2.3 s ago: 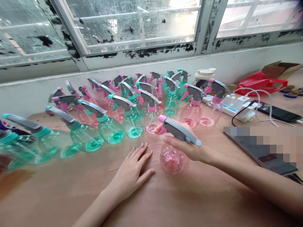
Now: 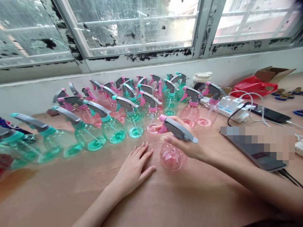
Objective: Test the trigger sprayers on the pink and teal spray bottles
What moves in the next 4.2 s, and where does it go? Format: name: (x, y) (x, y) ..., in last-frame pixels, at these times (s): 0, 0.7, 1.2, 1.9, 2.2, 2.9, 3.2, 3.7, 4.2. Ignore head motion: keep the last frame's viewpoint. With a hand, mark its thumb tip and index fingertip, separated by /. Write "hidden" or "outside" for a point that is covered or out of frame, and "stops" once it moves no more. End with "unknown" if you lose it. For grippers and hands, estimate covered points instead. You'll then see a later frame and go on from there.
pink spray bottle with grey trigger head: (174, 146) (176, 138) (172, 118) (171, 113) stops
deeper pink spray bottle with grey trigger head: (190, 110) (190, 110) (190, 110) (190, 110) (190, 110) (190, 110) (190, 110) (205, 120) (193, 170)
right hand: (160, 140)/(160, 123) (174, 139)/(176, 124) (169, 117)/(176, 110) (183, 122)/(184, 116) (192, 119)/(194, 119) (191, 109)/(198, 103) (185, 107)/(191, 105) (198, 121)/(203, 120) (184, 162)/(189, 147)

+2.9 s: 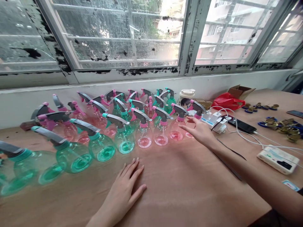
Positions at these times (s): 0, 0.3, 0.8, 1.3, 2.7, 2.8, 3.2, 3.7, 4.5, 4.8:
deeper pink spray bottle with grey trigger head: (178, 124) (178, 124) (191, 139) (180, 189) (149, 185) (151, 181) (149, 179) (140, 181) (138, 184) (136, 187)
left hand: (144, 185)/(145, 167) (144, 184)/(145, 167) (145, 182)/(145, 166) (147, 181)/(145, 165) (140, 188)/(141, 174) (140, 187)/(141, 175) (141, 187)/(142, 172) (141, 189)/(143, 173) (142, 189)/(142, 175) (141, 190)/(143, 176)
right hand: (180, 125)/(185, 118) (175, 122)/(180, 120) (187, 137)/(190, 135) (175, 182)/(179, 164) (147, 170)/(135, 164) (146, 170)/(135, 165) (135, 170)/(141, 169) (138, 170)/(134, 165) (138, 170)/(133, 164) (139, 172)/(142, 172)

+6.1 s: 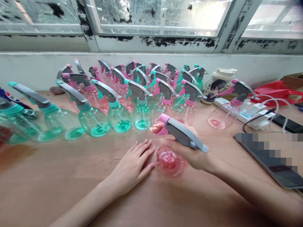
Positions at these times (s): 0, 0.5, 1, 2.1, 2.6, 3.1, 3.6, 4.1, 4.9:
deeper pink spray bottle with grey trigger head: (171, 150) (173, 152) (172, 151) (173, 152) (173, 153) (172, 152) (173, 153) (172, 153) (177, 155)
right hand: (163, 142)/(156, 134) (162, 140)/(164, 144) (162, 142)/(156, 134) (160, 141)/(168, 144) (160, 144)/(156, 133) (160, 145)/(155, 130) (158, 145)/(159, 140) (160, 144)/(155, 137) (172, 162)/(168, 137)

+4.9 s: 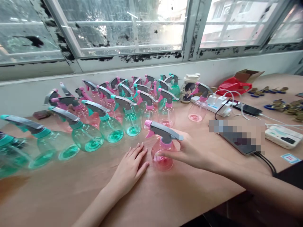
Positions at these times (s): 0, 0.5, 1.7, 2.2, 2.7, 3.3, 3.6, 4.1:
deeper pink spray bottle with grey trigger head: (164, 149) (190, 115) (184, 109) stops
pale pink spray bottle with grey trigger head: (198, 105) (198, 105) (198, 105) (199, 102) (212, 115) (156, 144) stops
right hand: (158, 154)/(153, 136) (187, 112)/(190, 113) (198, 102)/(199, 105) (199, 94)/(199, 96) (217, 105)/(214, 103) (156, 140)/(156, 133) (156, 144)/(154, 125) (152, 138)/(135, 126)

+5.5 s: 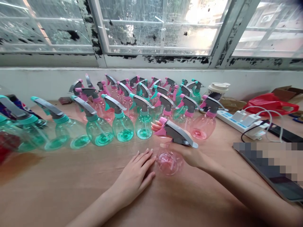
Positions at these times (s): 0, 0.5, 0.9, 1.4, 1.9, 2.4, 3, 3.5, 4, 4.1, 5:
right hand: (160, 146)/(154, 124) (161, 145)/(154, 128) (161, 141)/(163, 136) (170, 144)/(171, 142) (171, 145)/(162, 140) (172, 147)/(168, 146) (166, 142)/(167, 138) (170, 142)/(171, 139) (170, 143)/(178, 144) (170, 144)/(173, 143) (163, 143)/(163, 136)

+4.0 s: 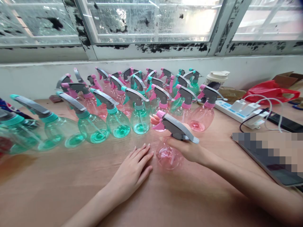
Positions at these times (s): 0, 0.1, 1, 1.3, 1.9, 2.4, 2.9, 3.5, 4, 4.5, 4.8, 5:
pale pink spray bottle with grey trigger head: (170, 145) (170, 145) (170, 145) (170, 145) (170, 146) (170, 146) (170, 146) (171, 146) (227, 142) (237, 105) (228, 107) (228, 107)
right hand: (165, 138)/(173, 138) (166, 139)/(168, 138) (158, 138)/(158, 131) (160, 137)/(157, 128) (162, 137)/(157, 129) (158, 136)/(158, 132) (154, 143)/(153, 121) (168, 149)/(169, 140) (227, 140)/(223, 135) (239, 99)/(233, 99) (227, 102)/(223, 101) (228, 104)/(227, 99)

